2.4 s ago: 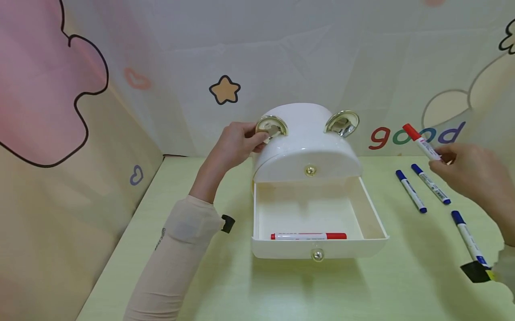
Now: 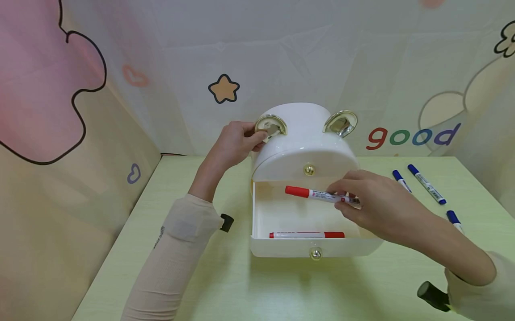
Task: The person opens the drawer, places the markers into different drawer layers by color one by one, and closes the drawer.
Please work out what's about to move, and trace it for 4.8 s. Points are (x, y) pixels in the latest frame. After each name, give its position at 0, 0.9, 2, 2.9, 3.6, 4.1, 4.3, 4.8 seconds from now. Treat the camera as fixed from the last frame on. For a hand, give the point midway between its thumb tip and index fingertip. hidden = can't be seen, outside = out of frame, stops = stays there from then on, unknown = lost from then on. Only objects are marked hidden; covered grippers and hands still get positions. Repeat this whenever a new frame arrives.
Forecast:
white marker with red cap: (322, 195) (304, 224) (306, 232) stops
right hand: (329, 200) (314, 216) (331, 208) (330, 241) (320, 254) (315, 252) (313, 253) (311, 254)

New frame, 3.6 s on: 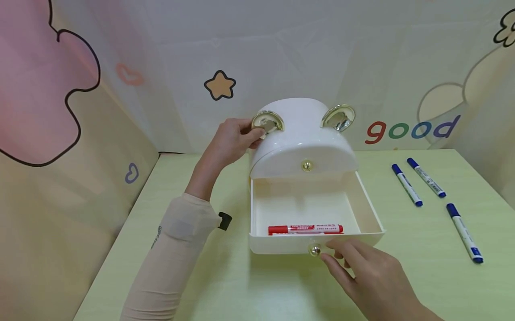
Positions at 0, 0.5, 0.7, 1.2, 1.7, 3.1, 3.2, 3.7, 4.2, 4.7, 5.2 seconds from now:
white middle drawer with gold knob: (312, 218) (312, 217) (312, 217) (312, 217) (312, 217) (306, 197) (307, 196) (304, 193) (303, 190) stops
right hand: (319, 250) (313, 249) (312, 250) (310, 251) (313, 248) (306, 215) (306, 212) (304, 203) (303, 194) stops

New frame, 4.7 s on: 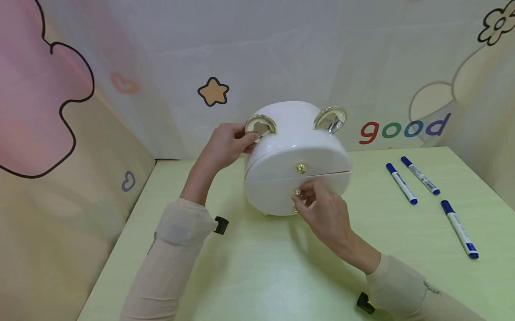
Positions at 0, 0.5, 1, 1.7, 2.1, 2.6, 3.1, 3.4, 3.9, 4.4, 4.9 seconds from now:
white bottom drawer with gold knob: (292, 210) (292, 210) (292, 210) (295, 209) (294, 209) (294, 209) (295, 209) (295, 207) (299, 213) (302, 224) (306, 230)
right hand: (298, 193) (297, 192) (301, 201) (296, 207) (295, 206) (295, 206) (295, 206) (295, 207) (298, 219) (304, 239) (308, 252)

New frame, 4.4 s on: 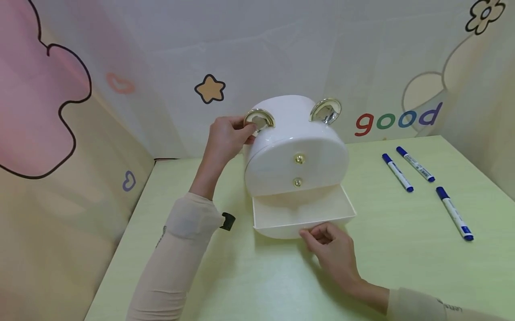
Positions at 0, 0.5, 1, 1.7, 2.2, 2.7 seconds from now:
right hand: (304, 230) (309, 242) (310, 247) (327, 243) (356, 221) (396, 197)

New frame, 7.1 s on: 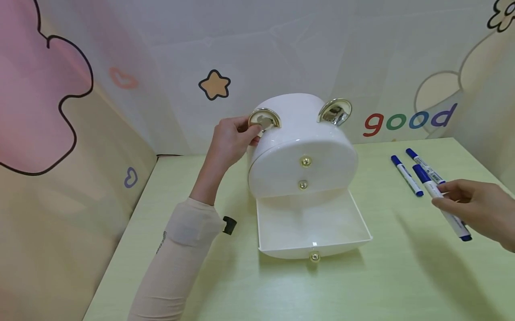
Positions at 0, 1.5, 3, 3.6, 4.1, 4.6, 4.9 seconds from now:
white marker with blue cap: (441, 202) (387, 226) (331, 218) (319, 215) (313, 216) (305, 219) (301, 221)
right hand: (428, 193) (371, 217) (320, 213) (308, 209) (305, 207) stops

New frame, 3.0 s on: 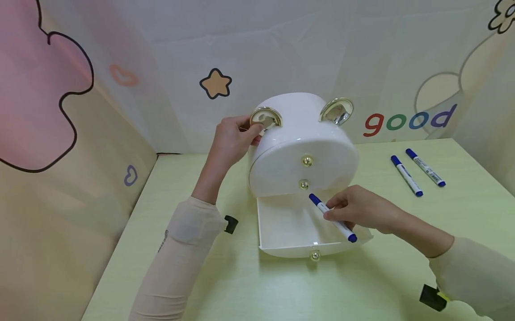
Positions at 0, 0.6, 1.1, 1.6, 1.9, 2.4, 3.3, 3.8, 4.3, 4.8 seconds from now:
white marker with blue cap: (332, 218) (320, 215) (314, 215) (306, 218) (302, 220) stops
right hand: (321, 212) (309, 208) (306, 207) (304, 206) (304, 208) (308, 206) (342, 190) (371, 181) (396, 172) (408, 167)

